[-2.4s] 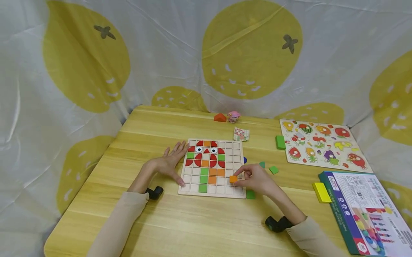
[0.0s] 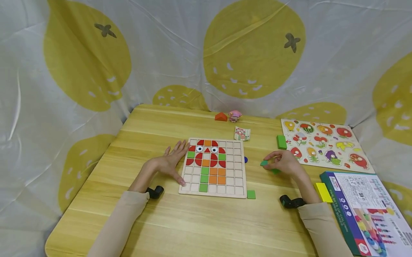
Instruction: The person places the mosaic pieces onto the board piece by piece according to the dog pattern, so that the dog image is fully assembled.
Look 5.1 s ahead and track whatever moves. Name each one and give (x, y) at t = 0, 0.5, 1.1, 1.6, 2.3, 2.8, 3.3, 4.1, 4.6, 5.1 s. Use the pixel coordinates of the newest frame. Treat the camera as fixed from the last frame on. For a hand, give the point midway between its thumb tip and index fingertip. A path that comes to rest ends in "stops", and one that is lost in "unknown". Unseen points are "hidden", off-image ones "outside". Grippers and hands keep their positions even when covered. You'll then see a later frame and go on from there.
teal quarter-circle tile: (264, 163) (262, 164) (244, 166) (230, 172) stops
blue semicircle tile: (246, 159) (246, 159) (246, 159) (246, 159) (246, 159) (246, 159) (246, 158) (248, 164) (242, 168) (238, 173)
right hand: (261, 164) (259, 166) (240, 169) (226, 175) (230, 174) (249, 162) (242, 159) (244, 166) (238, 170) (233, 175)

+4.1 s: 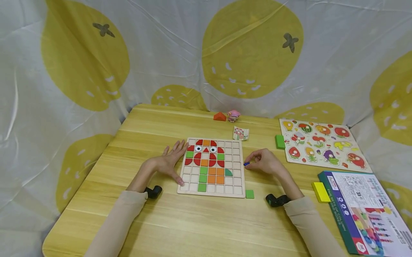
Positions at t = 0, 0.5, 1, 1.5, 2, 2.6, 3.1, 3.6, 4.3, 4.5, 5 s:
blue semicircle tile: (247, 163) (241, 168) (237, 173) stops
green square tile: (250, 193) (250, 193) (250, 193) (250, 193) (250, 193) (250, 193) (250, 194) (252, 191) (229, 180) stops
right hand: (242, 165) (236, 170) (232, 175) unknown

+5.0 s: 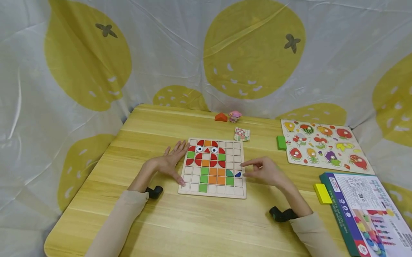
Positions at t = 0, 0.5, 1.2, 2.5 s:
green square tile: (275, 170) (275, 170) (268, 167) (229, 190)
right hand: (240, 171) (270, 171) (264, 169) (227, 192)

